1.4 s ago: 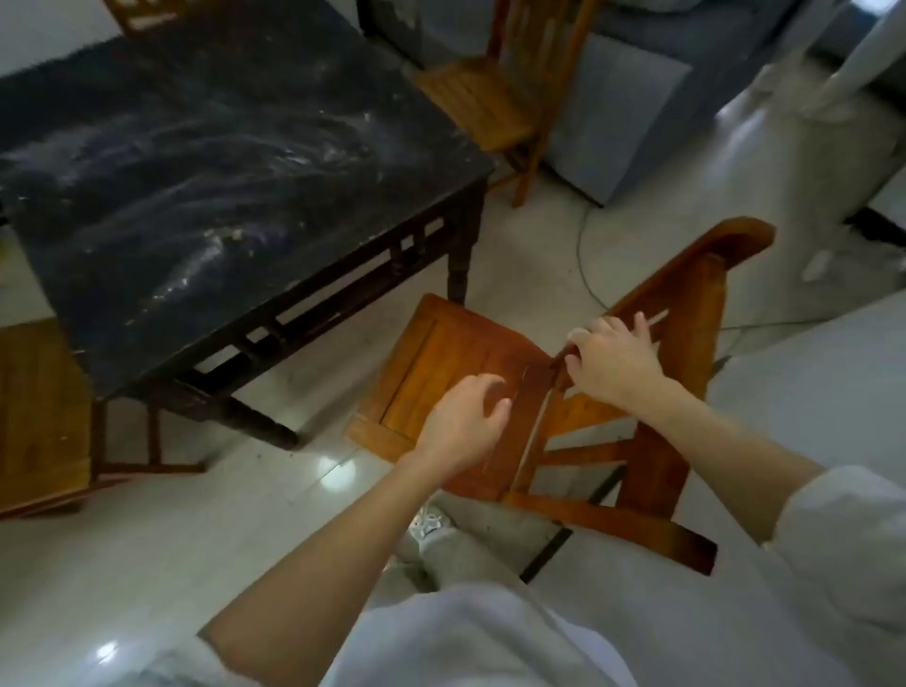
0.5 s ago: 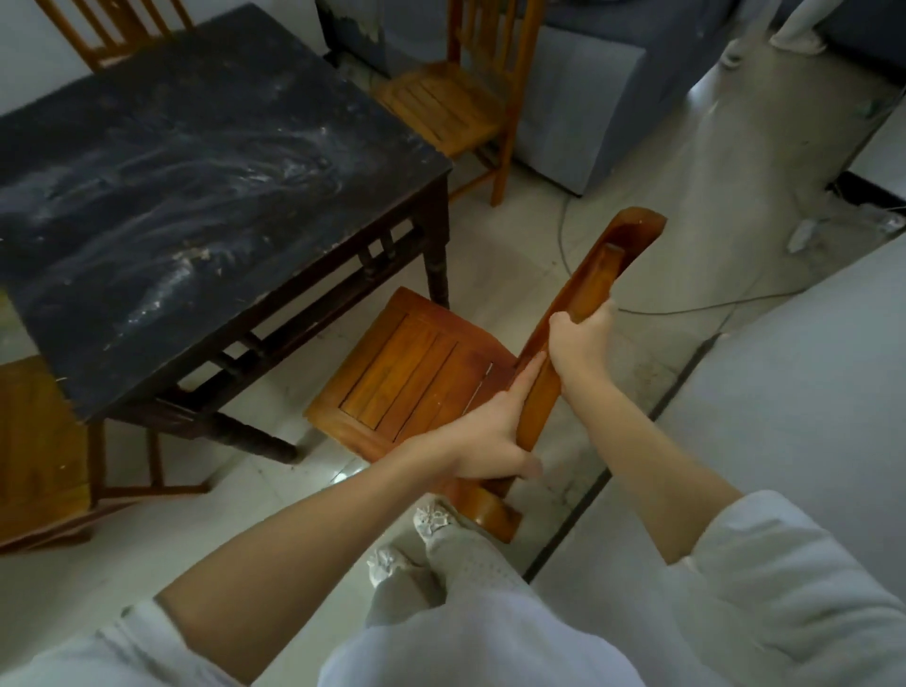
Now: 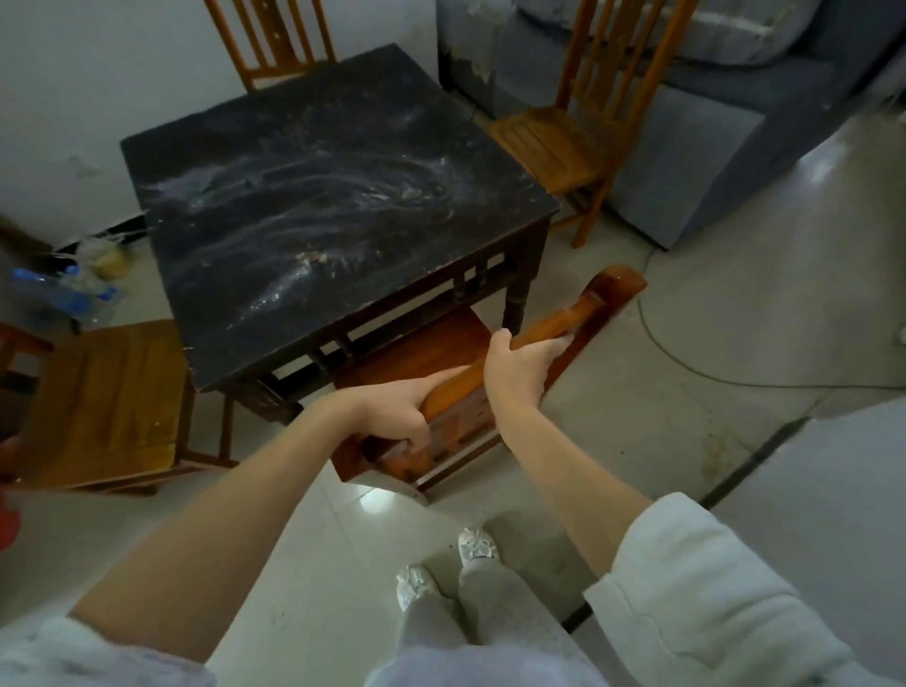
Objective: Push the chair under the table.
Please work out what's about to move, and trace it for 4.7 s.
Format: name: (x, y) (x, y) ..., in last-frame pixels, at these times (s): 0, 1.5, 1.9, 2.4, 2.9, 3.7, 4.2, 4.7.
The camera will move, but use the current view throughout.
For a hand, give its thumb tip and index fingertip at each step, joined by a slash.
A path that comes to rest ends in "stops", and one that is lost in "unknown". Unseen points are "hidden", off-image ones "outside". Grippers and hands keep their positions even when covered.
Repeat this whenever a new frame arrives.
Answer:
reddish-brown wooden chair: (460, 397) (462, 359) (467, 366) (462, 369) (521, 302) stops
golden-brown slatted wooden chair: (587, 128) (587, 128) (587, 128) (587, 128) (587, 128) (587, 128) (587, 128) (558, 143)
left hand: (441, 457)/(478, 371) (465, 331)/(427, 336) (474, 342)/(434, 340) (479, 348)/(456, 348) (554, 192)/(532, 194) (630, 25)/(616, 31) outside outside
right hand: (502, 329)/(572, 326) (492, 313)/(506, 294) (498, 320)/(514, 303) (499, 317)/(491, 306) (574, 178)/(562, 185) outside/(652, 4) outside outside

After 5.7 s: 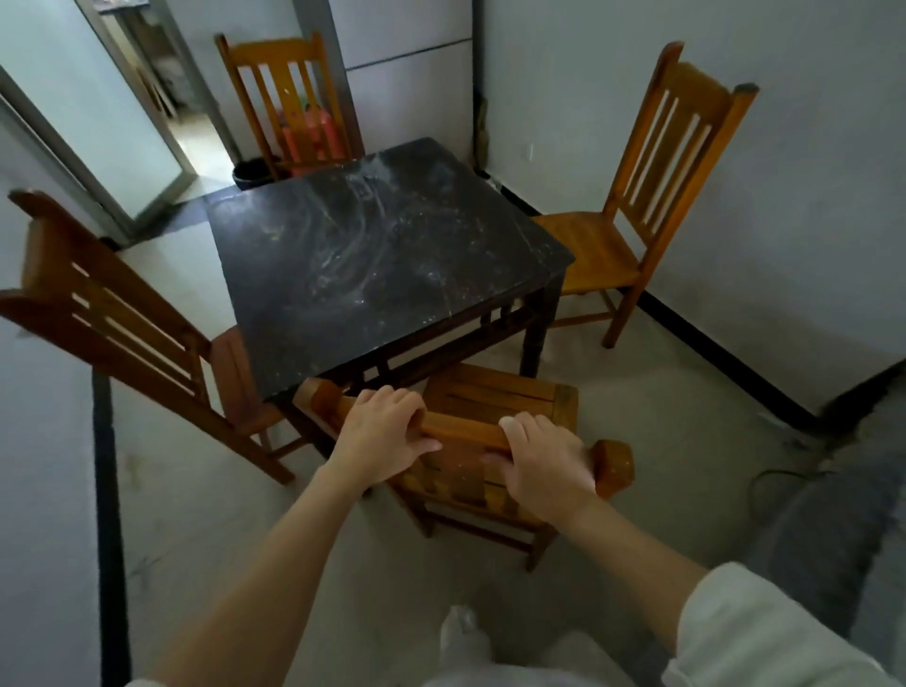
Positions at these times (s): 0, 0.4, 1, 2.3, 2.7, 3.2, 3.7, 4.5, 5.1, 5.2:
golden-brown slatted wooden chair: (474, 453) (498, 459) (524, 437) (502, 387) (508, 386) (510, 381) (518, 368) (632, 32) stops
left hand: (444, 437)/(428, 417) (493, 450)/(474, 432) (554, 414)/(526, 411) (506, 352)/(473, 352) (505, 358)/(479, 352) (501, 360)/(477, 353) (524, 345)/(498, 342) (688, 158)/(668, 156) (700, 90)/(681, 93) (701, 90)/(680, 92)
right hand: (485, 456)/(504, 437) (542, 453)/(561, 434) (597, 390)/(589, 369) (539, 330)/(535, 312) (540, 330)/(538, 314) (539, 331)/(537, 320) (544, 320)/(529, 313) (726, 138)/(712, 139) (716, 66)/(711, 61) (707, 71)/(702, 75)

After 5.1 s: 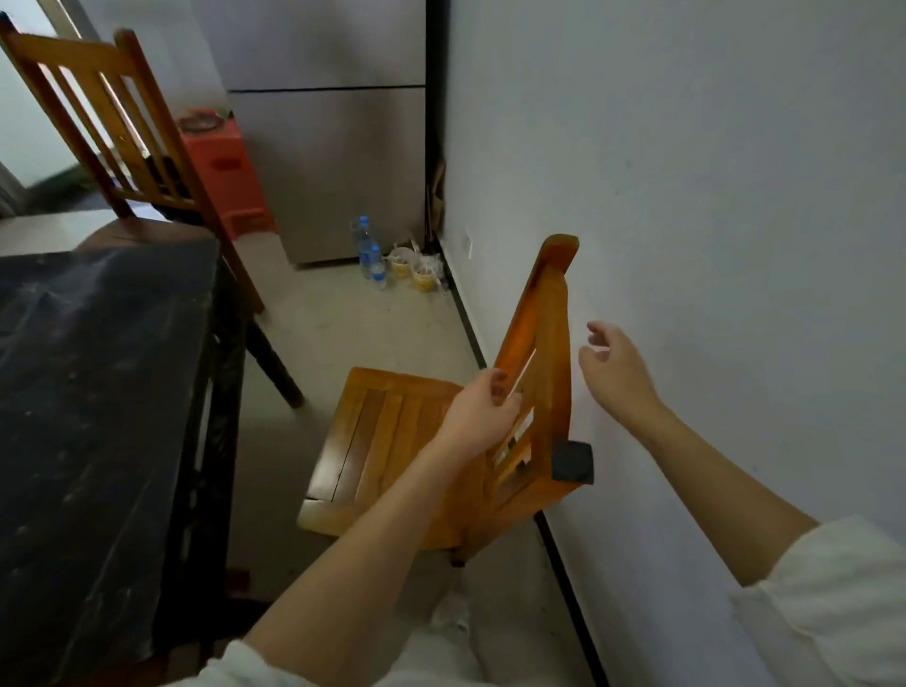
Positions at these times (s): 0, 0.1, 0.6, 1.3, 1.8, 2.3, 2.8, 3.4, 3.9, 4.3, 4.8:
wooden chair with dark-capped post: (467, 432) (467, 432) (471, 425) (364, 407) (334, 400) (327, 403) (326, 392) (309, 389) (312, 391) (314, 393) (330, 379)
left hand: (521, 386)/(505, 363) (543, 371)/(522, 347) (575, 372)/(546, 305) (417, 325)/(394, 271) (372, 315)/(351, 278) (361, 305)/(342, 331) (343, 288)/(324, 319) (323, 282)/(302, 316) (325, 288)/(300, 323) (326, 289)/(302, 315) (291, 249)/(259, 284)
right hand: (579, 340)/(586, 317) (576, 330)/(583, 321) (529, 300)/(532, 288) (385, 258)/(415, 239) (336, 239)/(355, 253) (346, 276)/(360, 279) (315, 254)/(337, 261) (289, 250)/(305, 260) (291, 255)/(310, 266) (295, 255)/(312, 267) (254, 212)/(268, 226)

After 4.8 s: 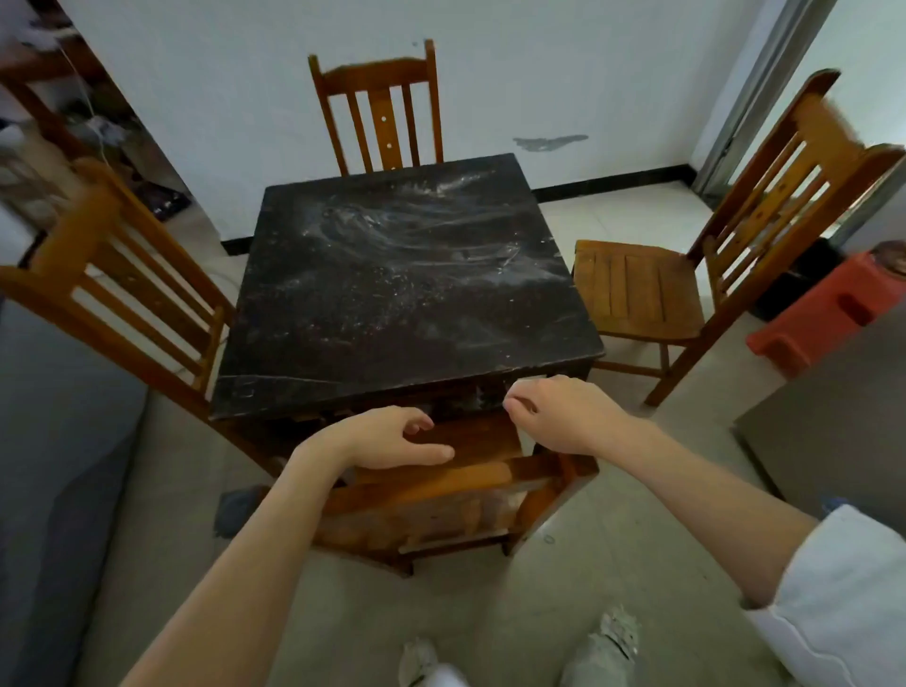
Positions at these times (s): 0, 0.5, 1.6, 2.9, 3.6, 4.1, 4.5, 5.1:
golden-brown slatted wooden chair: (701, 269) (701, 269) (722, 234) (640, 239) (647, 229) (634, 237) (634, 231) (640, 210)
left hand: (455, 449)/(437, 419) (689, 338)/(666, 315) (874, 134)/(818, 119) (723, 168)/(695, 175) (714, 157)/(713, 162) (691, 169)/(686, 178) (682, 167)/(674, 178) (680, 154)/(670, 169)
right hand: (499, 392)/(503, 411) (736, 345)/(717, 346) (805, 109)/(802, 120) (711, 126)/(718, 139) (711, 129)/(721, 136) (676, 140)/(686, 148) (668, 139)/(673, 150) (666, 128)/(665, 142)

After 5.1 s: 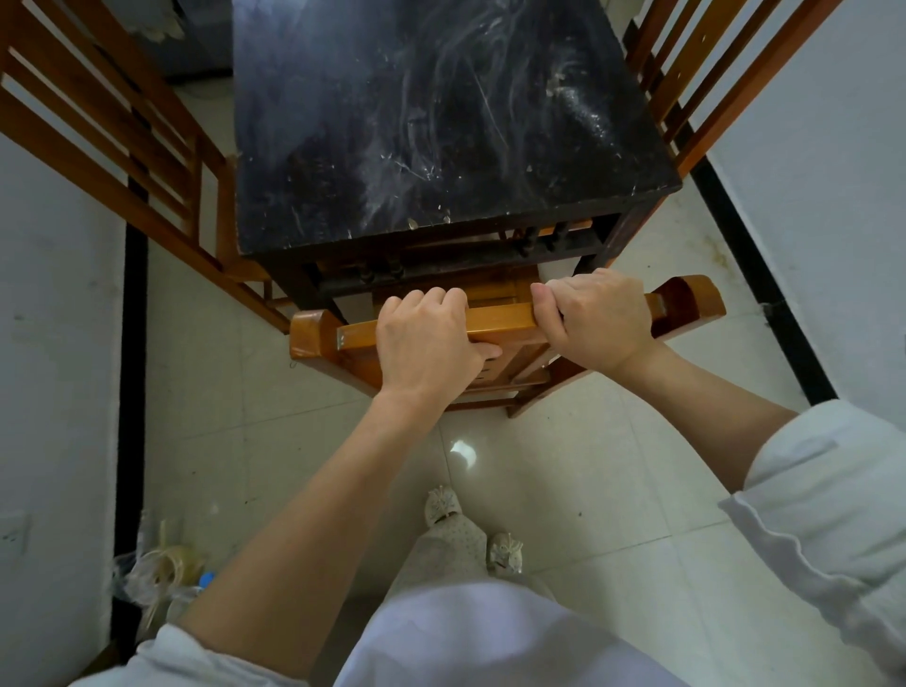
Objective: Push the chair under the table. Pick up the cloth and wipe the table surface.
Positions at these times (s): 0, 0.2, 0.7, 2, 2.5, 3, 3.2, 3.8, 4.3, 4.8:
golden-brown slatted wooden chair: (488, 340) (493, 342) (490, 340) (457, 307) (420, 311) stops
left hand: (506, 333)/(460, 305) (510, 337)/(462, 314) (515, 343)/(467, 319) (537, 430)/(536, 356) (724, 546)/(725, 507) outside outside outside outside outside
right hand: (534, 276)/(555, 317) (541, 275)/(561, 314) (548, 276)/(568, 312) (601, 406)/(596, 363) (788, 601)/(778, 571) outside outside outside outside outside

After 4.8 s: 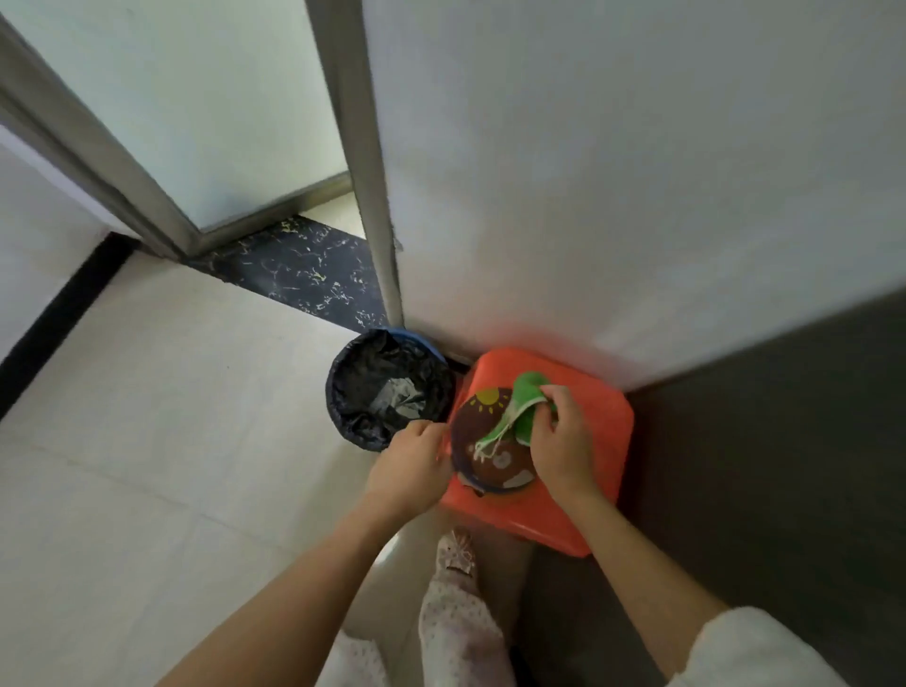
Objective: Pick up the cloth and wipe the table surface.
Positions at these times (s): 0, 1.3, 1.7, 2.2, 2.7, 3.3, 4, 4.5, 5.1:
green cloth: (521, 408) outside outside hidden hidden hidden hidden hidden hidden
right hand: (542, 403)/(533, 392) outside unknown

